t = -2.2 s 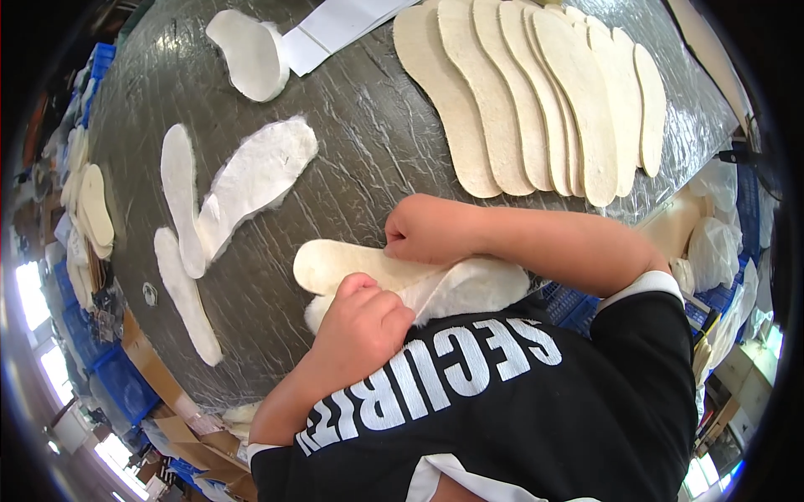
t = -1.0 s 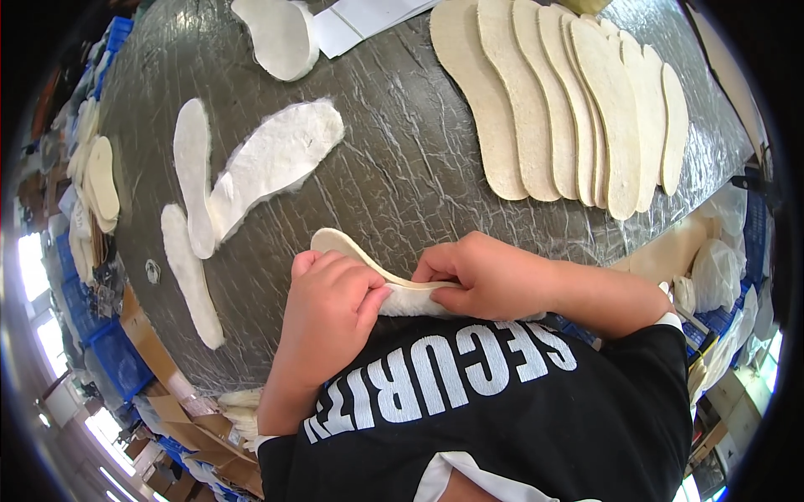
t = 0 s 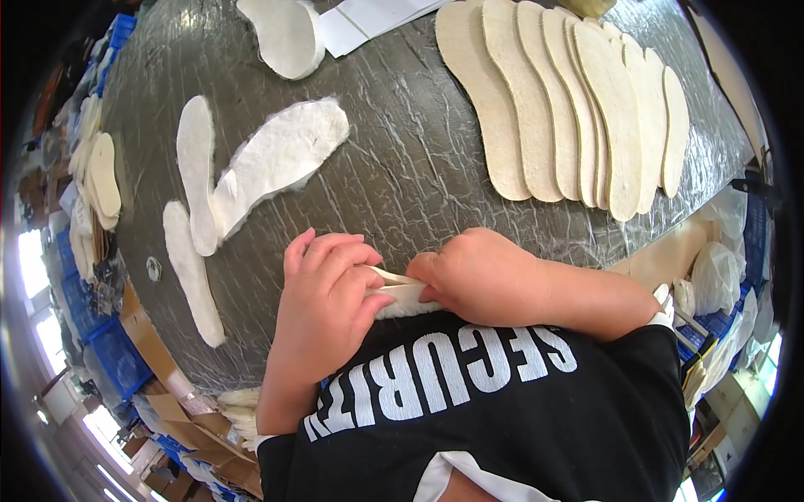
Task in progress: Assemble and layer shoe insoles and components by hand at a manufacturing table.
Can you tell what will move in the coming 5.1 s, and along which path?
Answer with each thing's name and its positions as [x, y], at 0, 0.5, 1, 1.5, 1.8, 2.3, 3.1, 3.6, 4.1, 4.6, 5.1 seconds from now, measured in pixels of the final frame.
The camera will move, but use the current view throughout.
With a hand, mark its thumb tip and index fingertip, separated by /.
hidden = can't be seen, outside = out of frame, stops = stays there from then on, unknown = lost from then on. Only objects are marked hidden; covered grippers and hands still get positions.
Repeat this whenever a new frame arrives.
layered felt and fleece insole: [408, 295] [407, 296] [408, 277] [411, 255] [409, 258] [405, 243] [402, 238] [394, 245] [393, 243] [383, 251] [371, 261]
left hand: [379, 298]/[370, 291] [381, 290]/[371, 290] [368, 269]/[342, 249] [342, 261]/[341, 243] [364, 266]/[349, 232] [342, 221]/[345, 193] [357, 222]/[349, 207] [354, 254]/[338, 246] [342, 237]/[335, 231] [344, 244]/[338, 231] [327, 258]/[318, 245]
right hand: [430, 302]/[423, 283] [433, 301]/[435, 285] [416, 269]/[424, 260] [420, 243]/[428, 233] [420, 242]/[431, 231] [450, 286]/[425, 267] [419, 274]/[399, 238] [417, 273]/[401, 253] [423, 275]/[394, 251] [381, 268]/[381, 248] [379, 266]/[381, 255]

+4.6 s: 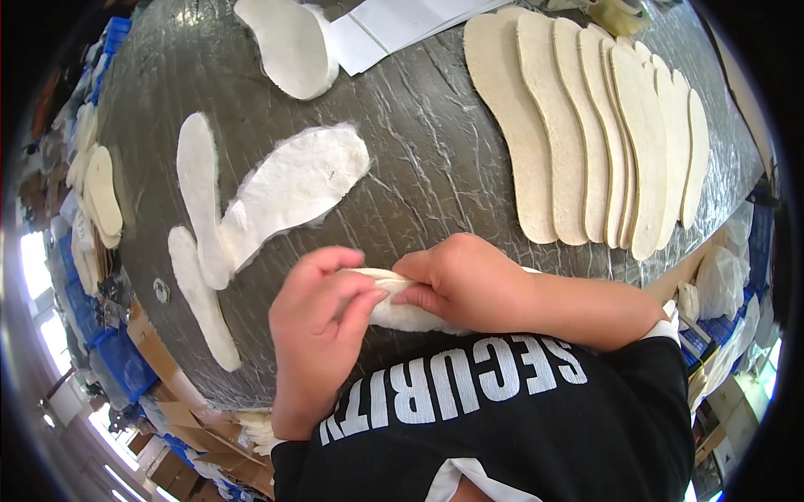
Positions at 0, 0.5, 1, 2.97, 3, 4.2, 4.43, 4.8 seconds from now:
layered felt and fleece insole: [412, 307] [409, 309] [410, 311] [412, 244] [411, 243] [108, 197] stops
left hand: [369, 291]/[363, 280] [351, 305]/[342, 295] [362, 314]/[340, 290] [374, 308]/[340, 264] [370, 307]/[342, 265] [74, 274]/[83, 273] [202, 204]/[188, 208] [202, 217]/[203, 211]
right hand: [404, 309]/[403, 286] [403, 308]/[404, 294] [399, 319]/[391, 299] [440, 305]/[425, 257] [443, 302]/[424, 264] [507, 246]/[507, 211] [483, 268]/[481, 240] [426, 284]/[413, 261]

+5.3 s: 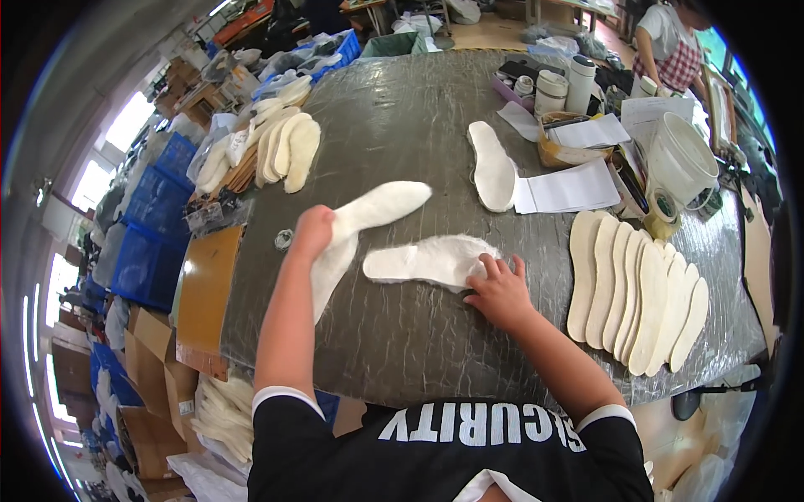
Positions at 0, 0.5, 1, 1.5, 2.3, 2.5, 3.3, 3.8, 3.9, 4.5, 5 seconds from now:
white fleece insole: [367, 210] [389, 200] [486, 335] [492, 355] [468, 358] [456, 356] [543, 370] [535, 371] [538, 366] [537, 359] hidden
white fleece insole with ragged edges: [431, 261] [448, 286] stops
cream felt insole: [651, 306] [651, 306] [651, 306] [651, 306] [651, 308] [654, 307] [460, 277] [481, 365] stops
left hand: [329, 215]/[331, 217] [360, 210]/[357, 214] [398, 349]/[422, 336] [381, 368]/[398, 357] [378, 343]/[384, 344] [372, 343]/[380, 340] [451, 264]/[507, 225] [443, 406]/[451, 347] [442, 404]/[454, 353] stops
right hand: [472, 300]/[472, 283] [496, 290]/[495, 280] [528, 339]/[532, 324] [541, 346]/[543, 335] [634, 373]/[637, 368] [661, 341]/[657, 342] [526, 384]/[557, 355] [516, 402]/[534, 373] [517, 400]/[533, 375] stops

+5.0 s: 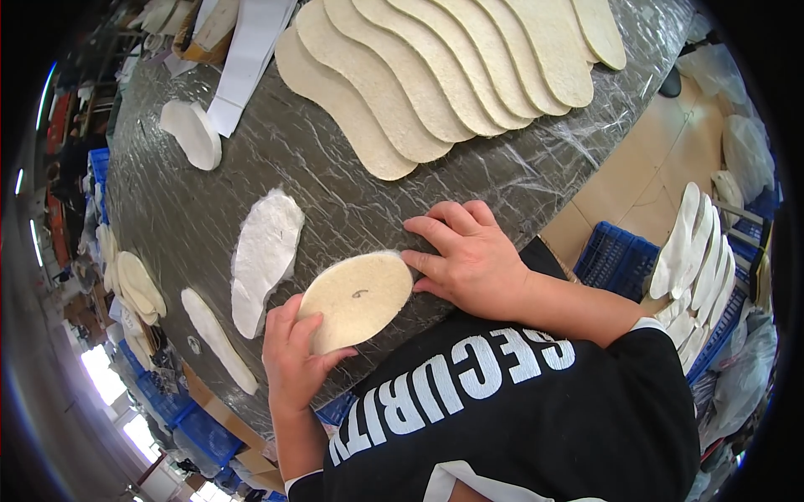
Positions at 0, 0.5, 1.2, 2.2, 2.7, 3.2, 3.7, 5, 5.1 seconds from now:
white fleece insole: hidden hidden [352, 279] [317, 296] [303, 303] [313, 301] [304, 295] [293, 293] [292, 292]
cream felt insole: [345, 307] [350, 305] [294, 300] [299, 321] [292, 325] [289, 326] [291, 325] [287, 337] [283, 335]
left hand: [359, 358]/[316, 316] [382, 348]/[339, 304] [330, 320]/[320, 319] [328, 297]/[323, 288] [286, 310]/[292, 301] [314, 305]/[322, 304] [307, 311]/[316, 311] [299, 321]/[300, 322] [287, 315]/[290, 315]
right hand: [423, 292]/[412, 259] [424, 320]/[360, 250] [455, 307]/[410, 240] [380, 339]/[300, 302] [363, 320]/[290, 299] [360, 315]/[291, 288] [363, 310]/[293, 285] [308, 301]/[307, 292] [300, 294]/[302, 288]

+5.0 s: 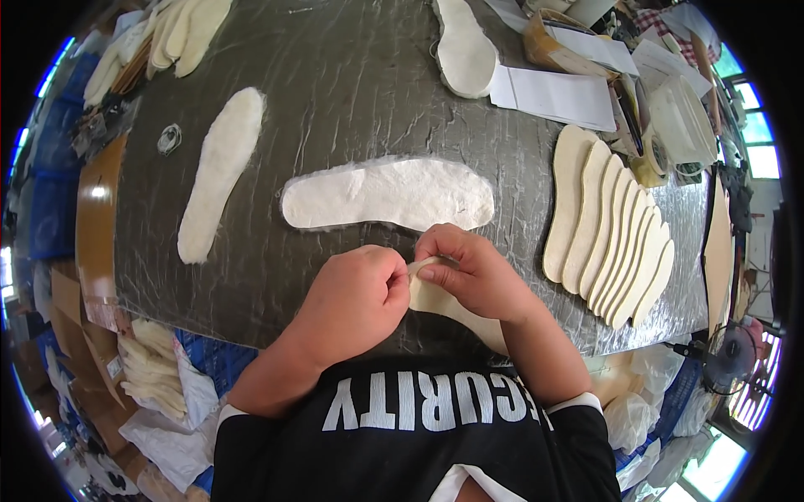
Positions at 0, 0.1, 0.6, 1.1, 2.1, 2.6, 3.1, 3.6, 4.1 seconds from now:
white fleece insole: [425, 257] [426, 257] [431, 269] [437, 281] [439, 351] [426, 343] [424, 346] [429, 341] [442, 341]
cream felt insole: [459, 307] [460, 304] [477, 285] [454, 269] [447, 337] [434, 316] [433, 315] [437, 315] hidden
left hand: [399, 281]/[394, 281] [405, 268]/[400, 269] [441, 256]/[436, 241] [384, 248]/[366, 226] [413, 319]/[410, 318] [403, 313]/[397, 312] [413, 333]/[418, 315] [420, 330]/[420, 320] [419, 328]/[425, 325]
right hand: [418, 274]/[419, 265] [425, 264]/[426, 260] [452, 224]/[448, 205] [469, 312]/[401, 238] [453, 340]/[391, 326] [448, 341]/[456, 325] [438, 340]/[448, 316] [438, 344]/[445, 319] [441, 313]/[447, 313]

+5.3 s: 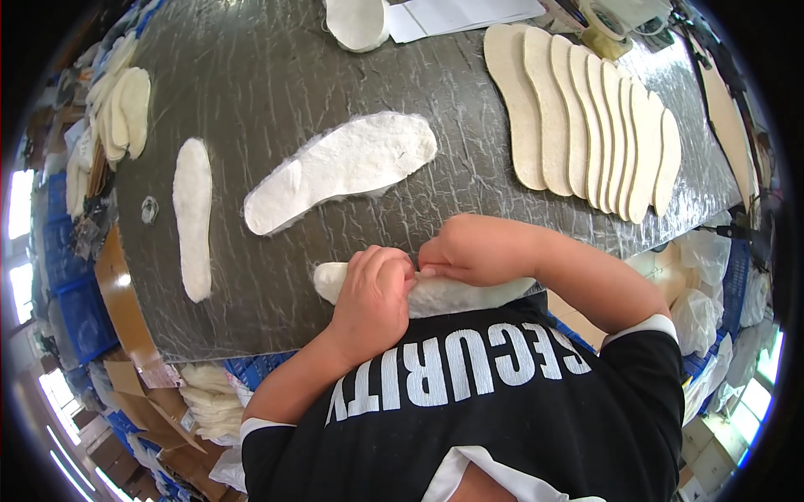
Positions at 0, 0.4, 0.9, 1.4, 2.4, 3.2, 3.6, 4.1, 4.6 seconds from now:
white fleece insole: [431, 294] [423, 289] [434, 259] [416, 207] [417, 223] [455, 230] [434, 146] [411, 206] [426, 253]
cream felt insole: hidden hidden [440, 283] [425, 228] [416, 190] [451, 215] [427, 190] [443, 250] [433, 275]
left hand: [403, 281]/[404, 278] [392, 269]/[390, 251] [405, 284]/[398, 267] [374, 254]/[364, 244] [386, 215]/[383, 195] [383, 263]/[374, 251] [446, 247]/[436, 217] [407, 238]/[416, 222] [387, 272]/[385, 266]
right hand: [428, 285]/[432, 278] [423, 266]/[434, 255] [413, 238]/[412, 258] [451, 165]/[402, 214] [447, 205]/[363, 186] [563, 151]/[446, 156] [458, 164]/[396, 148] [420, 195]/[400, 212] [389, 255]/[398, 260]

